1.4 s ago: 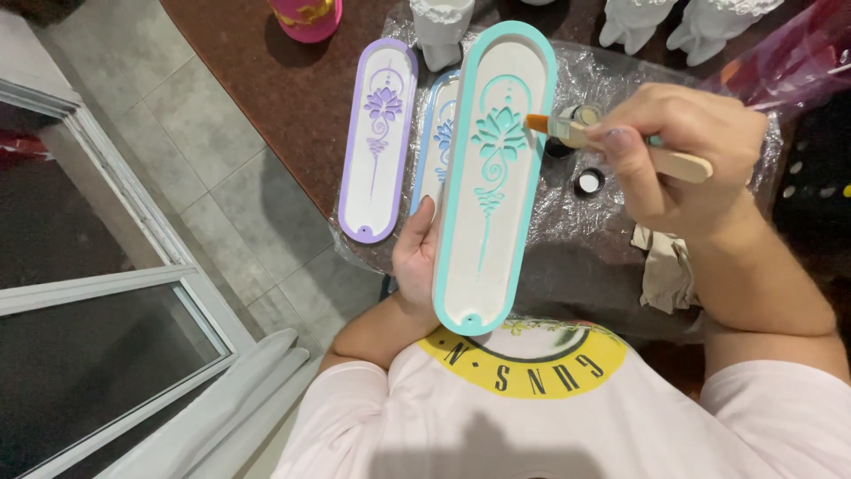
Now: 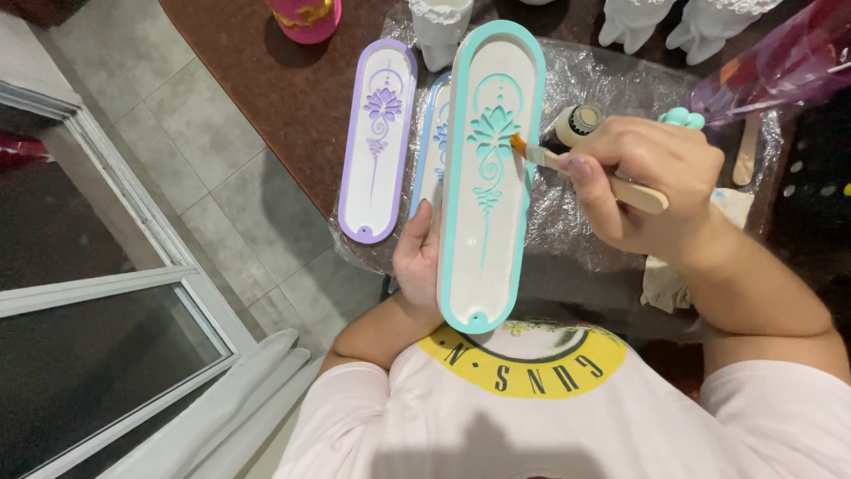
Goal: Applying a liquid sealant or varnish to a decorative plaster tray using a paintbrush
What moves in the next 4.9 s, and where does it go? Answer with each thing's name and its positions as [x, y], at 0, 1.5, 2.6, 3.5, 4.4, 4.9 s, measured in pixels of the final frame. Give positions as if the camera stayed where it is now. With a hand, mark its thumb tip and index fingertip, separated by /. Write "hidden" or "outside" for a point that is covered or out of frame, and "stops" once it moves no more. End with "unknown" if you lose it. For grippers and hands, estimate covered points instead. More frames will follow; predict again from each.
turquoise-rimmed plaster tray: [489, 177] [498, 178] [511, 184] [514, 185] stops
wooden-handled paintbrush: [585, 172] [587, 173] [580, 172] [606, 169] [609, 156] [610, 156]
left hand: [423, 204]/[475, 178] [430, 201]/[483, 172] [438, 207]/[494, 177] [438, 205]/[500, 179] stops
right hand: [584, 158]/[572, 169] [579, 167]/[566, 166] [559, 180]/[556, 164] [587, 188]/[575, 166] [579, 167]/[578, 152] [588, 155]/[577, 149]

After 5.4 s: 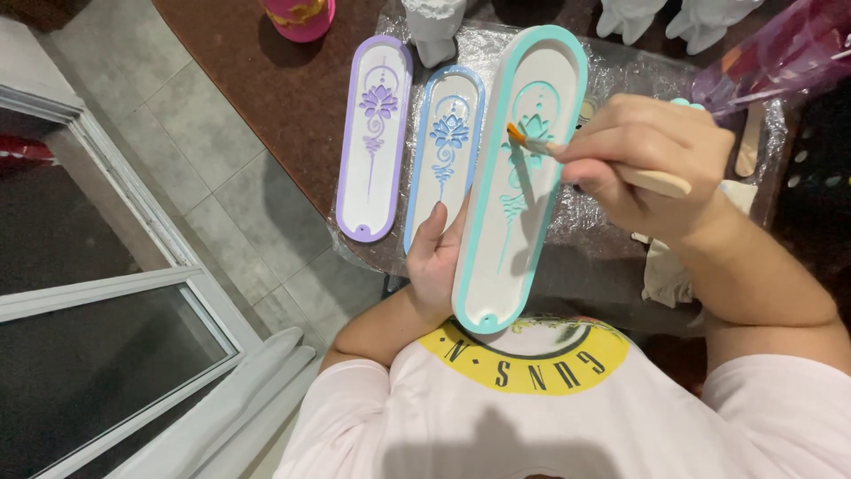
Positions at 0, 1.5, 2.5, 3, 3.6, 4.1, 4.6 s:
turquoise-rimmed plaster tray: [519, 180] [514, 184] [506, 159] [505, 151] [493, 131] stops
wooden-handled paintbrush: [596, 164] [569, 130] [558, 98] [538, 148] [506, 281] [535, 269] [526, 256]
left hand: [441, 204]/[506, 173] [430, 193]/[505, 167] [426, 161]/[496, 131] [429, 153]/[499, 129] [415, 141]/[477, 126] [415, 135]/[481, 119] [419, 134]/[485, 118]
right hand: [565, 171]/[561, 152] [557, 135]/[551, 115] [548, 99]/[543, 85] [526, 147]/[522, 140] [497, 290]/[481, 272] [520, 278]/[504, 265] [513, 266]/[499, 252]

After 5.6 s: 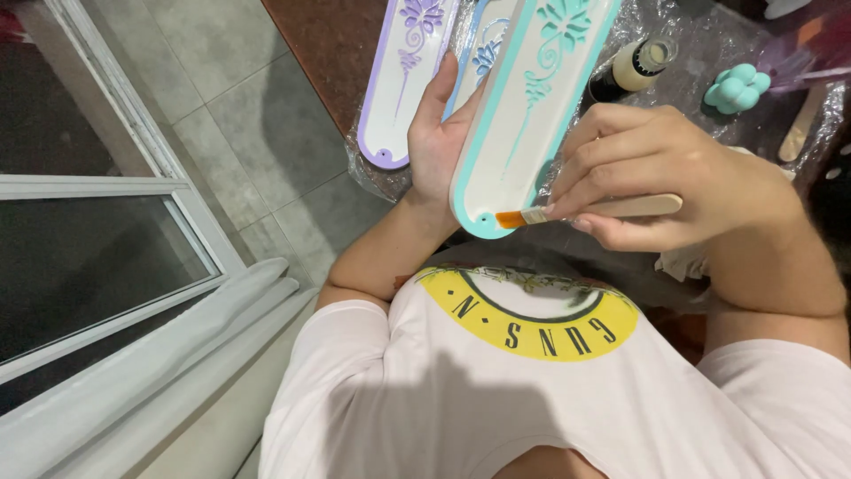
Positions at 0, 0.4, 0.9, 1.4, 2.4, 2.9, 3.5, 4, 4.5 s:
turquoise-rimmed plaster tray: [543, 72] [547, 74] [551, 75] [546, 79] [540, 80] [536, 89] stops
wooden-handled paintbrush: [588, 210] [614, 203] [634, 141] [692, 107] [820, 33] [821, 44] [810, 15] outside [762, 18]
left hand: [449, 58]/[533, 48] [451, 62]/[536, 53] [444, 73]/[535, 56] [443, 77]/[532, 72] [429, 84]/[522, 65] [431, 92]/[518, 70] [432, 93]/[526, 77] stops
right hand: [578, 223]/[554, 218] [601, 216]/[586, 209] [604, 140]/[604, 137] [774, 29]/[779, 20] [831, 5]/[815, 9] [809, 10]/[810, 26] [820, 4]/outside outside outside/[738, 14]

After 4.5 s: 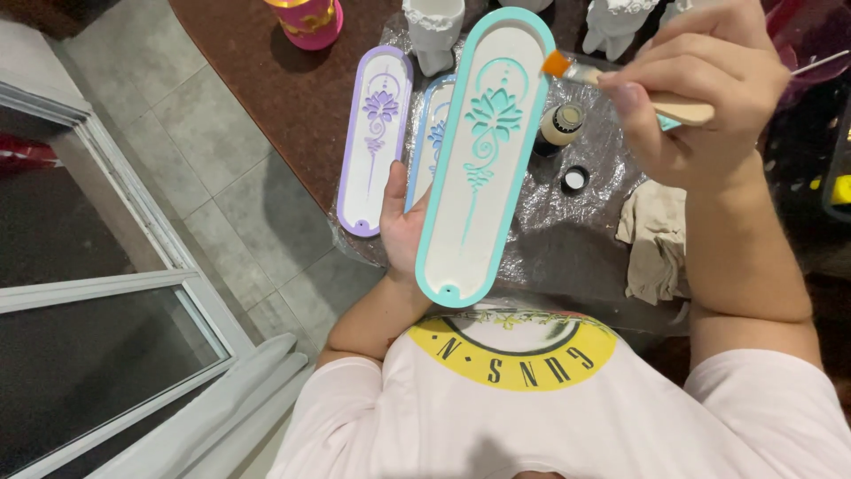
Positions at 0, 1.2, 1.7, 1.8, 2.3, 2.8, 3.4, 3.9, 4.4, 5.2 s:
turquoise-rimmed plaster tray: [485, 156] [481, 151] [467, 157] [468, 158] [474, 156] [470, 154] [470, 152] [463, 151] stops
wooden-handled paintbrush: [626, 88] [604, 137] [644, 102] [627, 78] [552, 60] [509, 82] [502, 135] [475, 278] [534, 184] [527, 205]
left hand: [397, 164]/[475, 141] [393, 164]/[471, 137] [391, 175]/[448, 141] [393, 174]/[453, 139] [407, 165]/[463, 127] [403, 159]/[460, 127] [410, 159]/[461, 133] [399, 157]/[450, 127] [399, 156]/[456, 128] [388, 158]/[450, 131]
right hand: [623, 75]/[612, 86] [600, 118]/[589, 128] [649, 81]/[631, 90] [625, 69]/[637, 70] [535, 87]/[559, 61] [515, 115]/[518, 109] [491, 169]/[498, 130] [461, 301]/[469, 272] [533, 128]/[537, 169] [540, 151]/[533, 188]

